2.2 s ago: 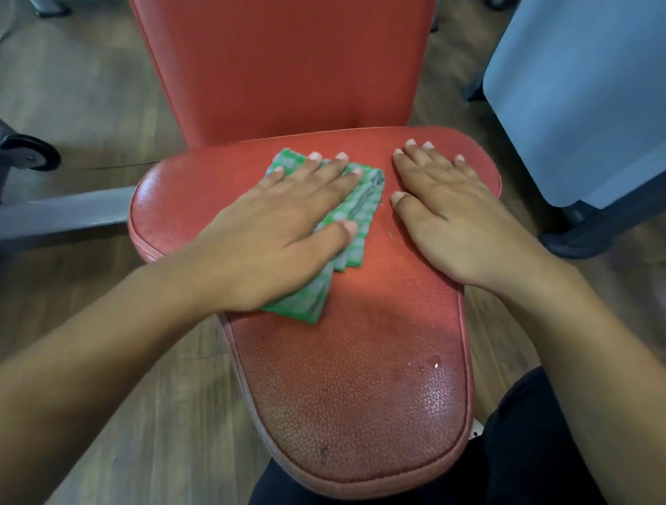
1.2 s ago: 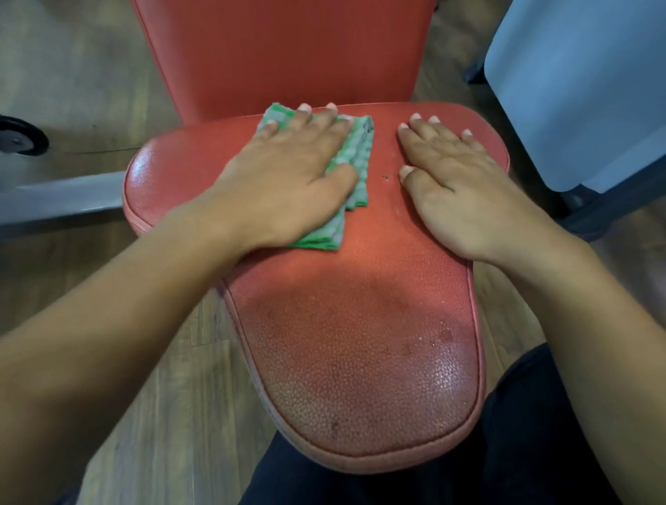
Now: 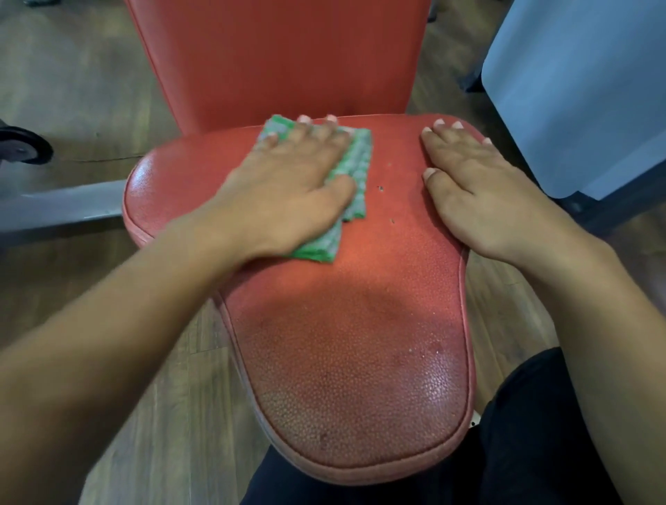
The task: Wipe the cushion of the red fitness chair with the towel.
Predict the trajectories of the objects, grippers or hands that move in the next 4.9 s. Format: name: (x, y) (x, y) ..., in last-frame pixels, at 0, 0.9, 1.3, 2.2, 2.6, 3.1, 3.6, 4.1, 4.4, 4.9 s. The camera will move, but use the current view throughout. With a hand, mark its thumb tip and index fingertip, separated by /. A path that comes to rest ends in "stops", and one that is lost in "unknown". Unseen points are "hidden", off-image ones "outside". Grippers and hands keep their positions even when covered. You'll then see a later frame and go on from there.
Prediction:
green checkered towel: (312, 187) (242, 180) (217, 174) (224, 188) (225, 182) (252, 190) (289, 195) (284, 200) (339, 173) (332, 164)
left hand: (351, 176)/(357, 119) (279, 158)/(275, 108) (249, 150)/(243, 104) (259, 164)/(255, 112) (262, 160)/(254, 108) (288, 170)/(286, 114) (318, 147)/(315, 107) (209, 162)/(217, 122) (233, 156)/(222, 119) (225, 159)/(225, 115)
right hand: (428, 166)/(423, 121) (351, 186)/(345, 138) (348, 187)/(343, 137) (348, 187)/(343, 137) (348, 186)/(343, 136) (347, 187)/(342, 136) (348, 180)/(342, 134) (223, 162)/(250, 111) (271, 145)/(301, 93) (268, 148)/(285, 92)

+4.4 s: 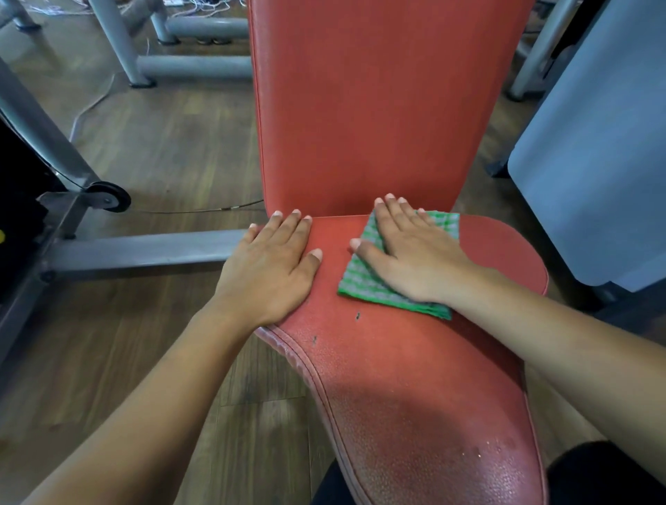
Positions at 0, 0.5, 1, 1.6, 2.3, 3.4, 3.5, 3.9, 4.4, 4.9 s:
green checkered towel: (404, 263) (398, 255) (400, 278) (424, 315) (468, 296) (472, 274) (477, 296) (470, 303) (490, 305) (511, 292)
left hand: (320, 243)/(309, 210) (317, 248)/(313, 208) (319, 247)/(314, 207) (320, 247)/(315, 208) (365, 297)/(372, 267) (368, 293)/(382, 246) (368, 292)/(380, 247) (369, 292)/(382, 245) stops
right hand: (352, 238)/(375, 196) (349, 239)/(362, 194) (344, 265)/(352, 209) (368, 297)/(370, 227) (412, 266)/(424, 214) (418, 254)/(428, 203) (426, 281)/(419, 218) (422, 289)/(414, 221) (446, 291)/(430, 222) (458, 264)/(460, 210)

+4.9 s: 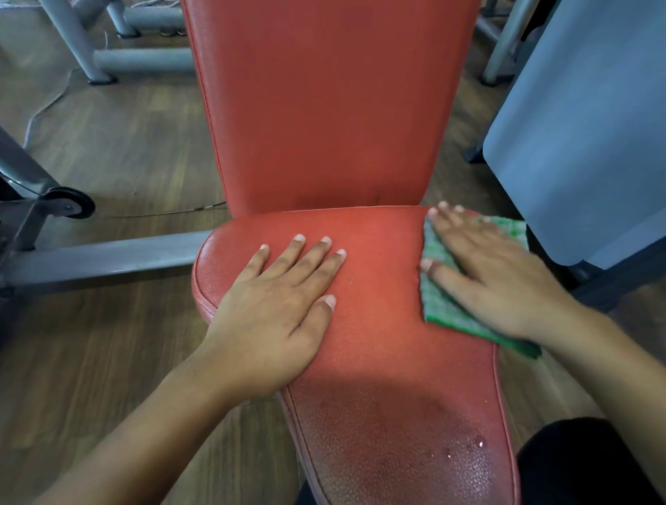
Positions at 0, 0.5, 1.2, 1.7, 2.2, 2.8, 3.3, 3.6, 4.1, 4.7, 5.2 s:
green checkered towel: (479, 282) (451, 259) (418, 270) (440, 308) (451, 363) (449, 405) (447, 386) (437, 332) (472, 294) (502, 304) (487, 306)
left hand: (330, 292)/(349, 237) (330, 291)/(348, 236) (332, 291)/(348, 238) (329, 292)/(348, 238) (329, 301)/(344, 244) (318, 310)/(336, 247) (325, 299)/(342, 242) (325, 298)/(342, 241) (328, 298)/(342, 242) (446, 450)/(422, 301) (439, 392)/(428, 292)
right hand: (423, 256)/(426, 199) (392, 238)/(403, 189) (360, 261)/(358, 201) (393, 299)/(375, 224) (386, 350)/(385, 256) (377, 380)/(385, 274) (379, 363)/(389, 263) (370, 317)/(382, 241) (444, 266)/(425, 221) (486, 334)/(456, 254) (476, 374)/(435, 277)

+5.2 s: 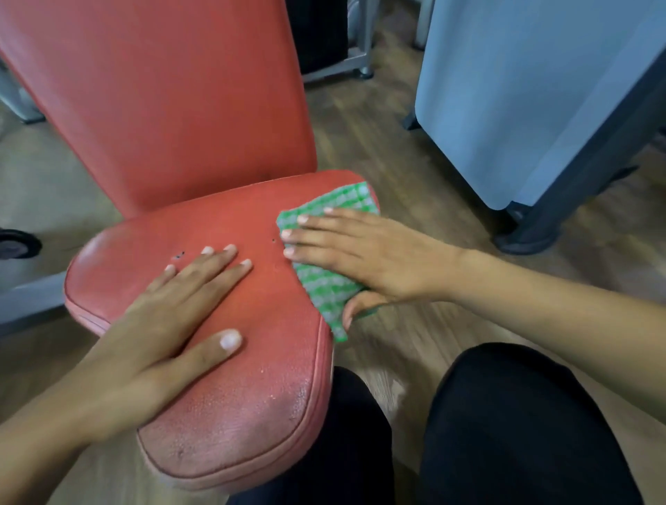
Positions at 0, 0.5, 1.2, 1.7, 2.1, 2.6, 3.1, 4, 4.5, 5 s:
green checkered towel: (335, 253) (344, 240) (339, 245) (348, 230) (339, 241) (339, 242) (350, 232) (252, 269) (254, 264) (244, 247)
left hand: (237, 330)/(248, 248) (307, 430)/(278, 291) (318, 454)/(277, 278) (313, 472)/(269, 266) (312, 444)/(269, 275) (311, 440)/(267, 276) (244, 377)/(254, 263) (174, 281)/(175, 233) (285, 250)/(282, 205) (261, 239)/(275, 196)
right hand: (328, 316)/(288, 237) (334, 293)/(300, 220) (330, 300)/(293, 232) (336, 289)/(301, 221) (328, 305)/(291, 235) (325, 302)/(288, 231) (316, 252)/(295, 214) (239, 201)/(253, 156) (328, 208)/(333, 173) (326, 207)/(333, 170)

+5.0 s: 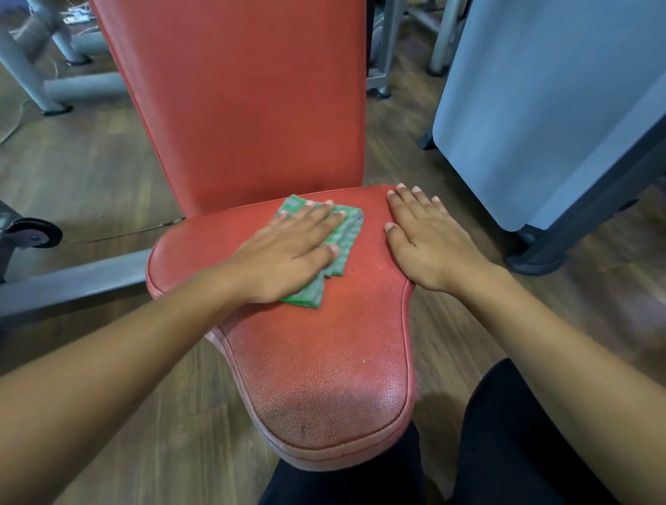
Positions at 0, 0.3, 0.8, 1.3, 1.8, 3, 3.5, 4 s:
green checkered towel: (312, 250) (332, 236) (303, 252) (251, 251) (241, 241) (339, 407) stops
left hand: (335, 244)/(342, 205) (358, 231)/(360, 192) (331, 250)/(335, 206) (277, 248)/(286, 203) (269, 232)/(268, 195) (400, 455)/(437, 402) (393, 464)/(433, 419) (384, 461)/(434, 430)
right hand: (388, 219)/(392, 186) (389, 220)/(392, 186) (390, 218)/(393, 186) (388, 218)/(394, 184) (349, 234)/(355, 198) (383, 277)/(364, 244) stops

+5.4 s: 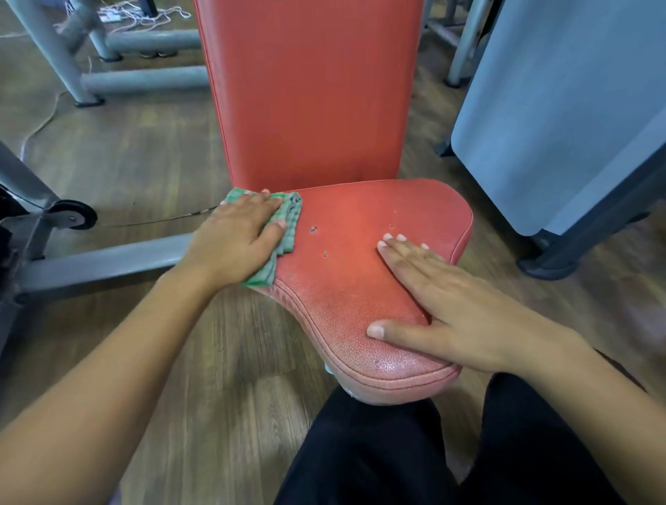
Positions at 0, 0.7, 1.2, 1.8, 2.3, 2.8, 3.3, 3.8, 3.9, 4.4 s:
green checkered towel: (258, 236) (326, 246) (294, 249) (284, 228) (317, 225) (321, 239) (305, 233) (317, 224) (337, 231) (320, 246)
left hand: (283, 220)/(278, 196) (357, 244)/(362, 201) (314, 246)/(326, 201) (316, 220)/(311, 186) (346, 217)/(343, 183) (348, 235)/(356, 198) (331, 228)/(338, 192) (347, 215)/(344, 183) (368, 224)/(371, 190) (345, 239)/(353, 200)
right hand: (378, 332)/(375, 235) (370, 330)/(373, 235) (371, 330)/(373, 233) (374, 245)/(389, 203) stops

